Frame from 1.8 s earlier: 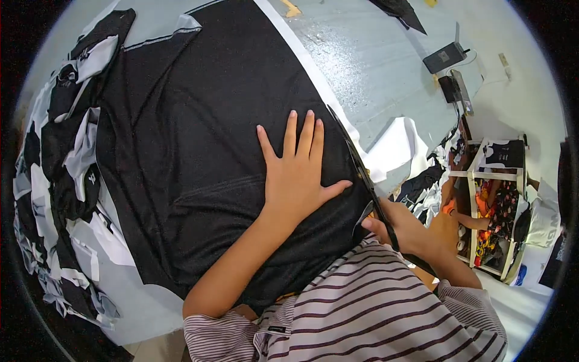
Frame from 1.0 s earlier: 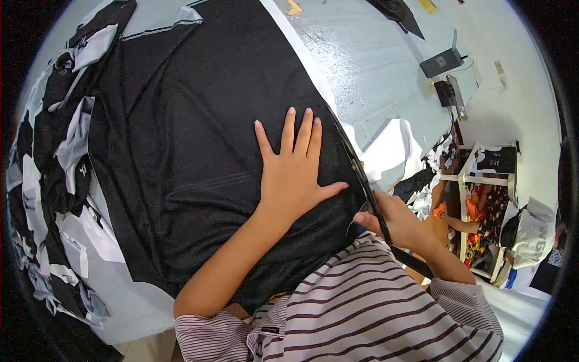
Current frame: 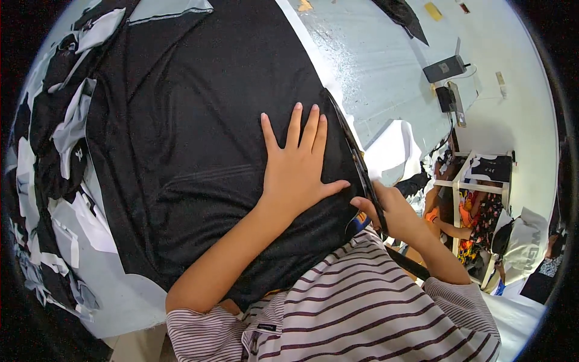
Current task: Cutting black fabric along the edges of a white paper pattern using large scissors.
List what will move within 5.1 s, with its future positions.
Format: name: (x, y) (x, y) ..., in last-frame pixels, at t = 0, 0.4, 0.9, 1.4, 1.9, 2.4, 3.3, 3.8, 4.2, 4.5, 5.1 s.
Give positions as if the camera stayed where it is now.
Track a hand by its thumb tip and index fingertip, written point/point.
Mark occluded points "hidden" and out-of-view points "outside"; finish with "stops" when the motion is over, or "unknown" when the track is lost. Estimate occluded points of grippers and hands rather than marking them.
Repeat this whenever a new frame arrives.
large black-handled scissors: (363, 167) (358, 159) (357, 154) (356, 145) (354, 137) (354, 136) (352, 129) (352, 126) (348, 121) (352, 123) (361, 161)
black fabric panel with white edge: (223, 145) (223, 145) (223, 145) (223, 145) (223, 145) (223, 145) (223, 145) (223, 145) (223, 145) (223, 145) (234, 174)
left hand: (343, 183)/(322, 120) (342, 185)/(320, 120) (344, 188)/(323, 120) (345, 189)/(326, 121) (345, 189)/(325, 121) (345, 189)/(326, 121) (346, 191)/(328, 122) (346, 192)/(328, 124) (345, 191)/(327, 125) (296, 126)/(271, 89) (250, 185)/(211, 164)
right hand: (352, 201)/(370, 200) (347, 191)/(369, 194) (348, 186)/(367, 188) (349, 177)/(366, 183) (349, 172)/(367, 175) (349, 176)/(371, 181) (345, 160)/(367, 175) (344, 154)/(365, 167) (339, 145)/(362, 162) (345, 147)/(364, 167) (371, 198)/(378, 200)

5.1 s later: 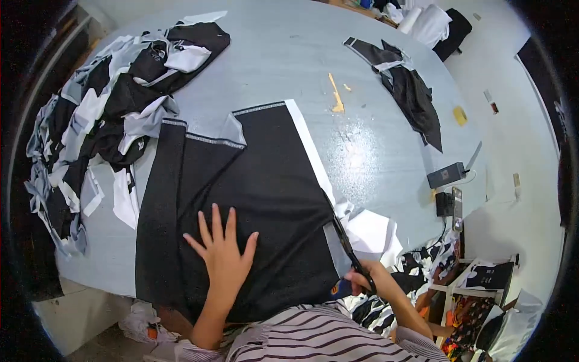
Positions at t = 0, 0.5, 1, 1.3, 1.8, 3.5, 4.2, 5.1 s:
large black-handled scissors: (346, 244) (342, 242) (344, 247) (339, 240) (340, 236) (345, 228) (346, 222) (342, 211)
black fabric panel with white edge: (246, 222) (239, 217) (245, 212) (244, 206) stops
left hand: (254, 233)/(233, 207) (238, 116)/(228, 101) (311, 213)/(309, 162) (312, 215)/(307, 160) (316, 218)/(307, 161) stops
right hand: (345, 275)/(353, 280) (342, 272)/(347, 278) (340, 274)/(348, 280) (333, 272)/(345, 273) (332, 267)/(348, 266) (335, 257)/(355, 259) (338, 254)/(355, 253) (334, 243)/(353, 245)

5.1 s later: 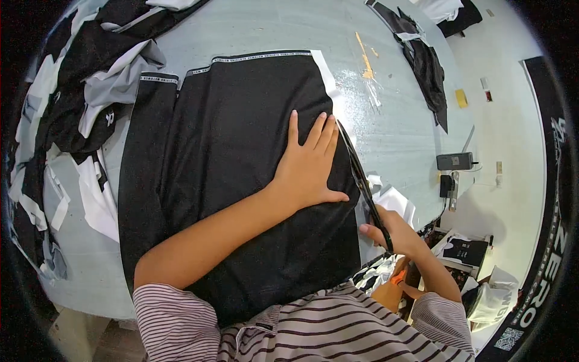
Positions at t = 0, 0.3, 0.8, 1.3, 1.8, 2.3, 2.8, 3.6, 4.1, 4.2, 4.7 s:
large black-handled scissors: (365, 190) (365, 188) (365, 185) (364, 182) (361, 179) (361, 178) (361, 171) (356, 163) (356, 158) (355, 155) (359, 165)
right hand: (360, 226)/(373, 226) (360, 226)/(375, 227) (364, 221)/(369, 216) (363, 218)/(369, 213) (360, 214)/(369, 213) (361, 216)/(366, 219) (359, 209)/(367, 209) (350, 192)/(362, 206) (350, 191)/(363, 197) (349, 190)/(361, 195) (355, 200)/(368, 200)

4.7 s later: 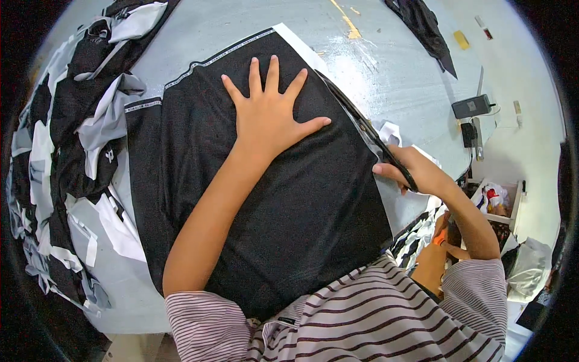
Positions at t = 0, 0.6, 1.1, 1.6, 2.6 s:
large black-handled scissors: (369, 131) (363, 127) (360, 125) (358, 117) (376, 157)
right hand: (371, 169)/(388, 166) (362, 160)/(385, 160) (358, 161)/(383, 161) (358, 154)/(380, 158) (381, 195)/(391, 159)

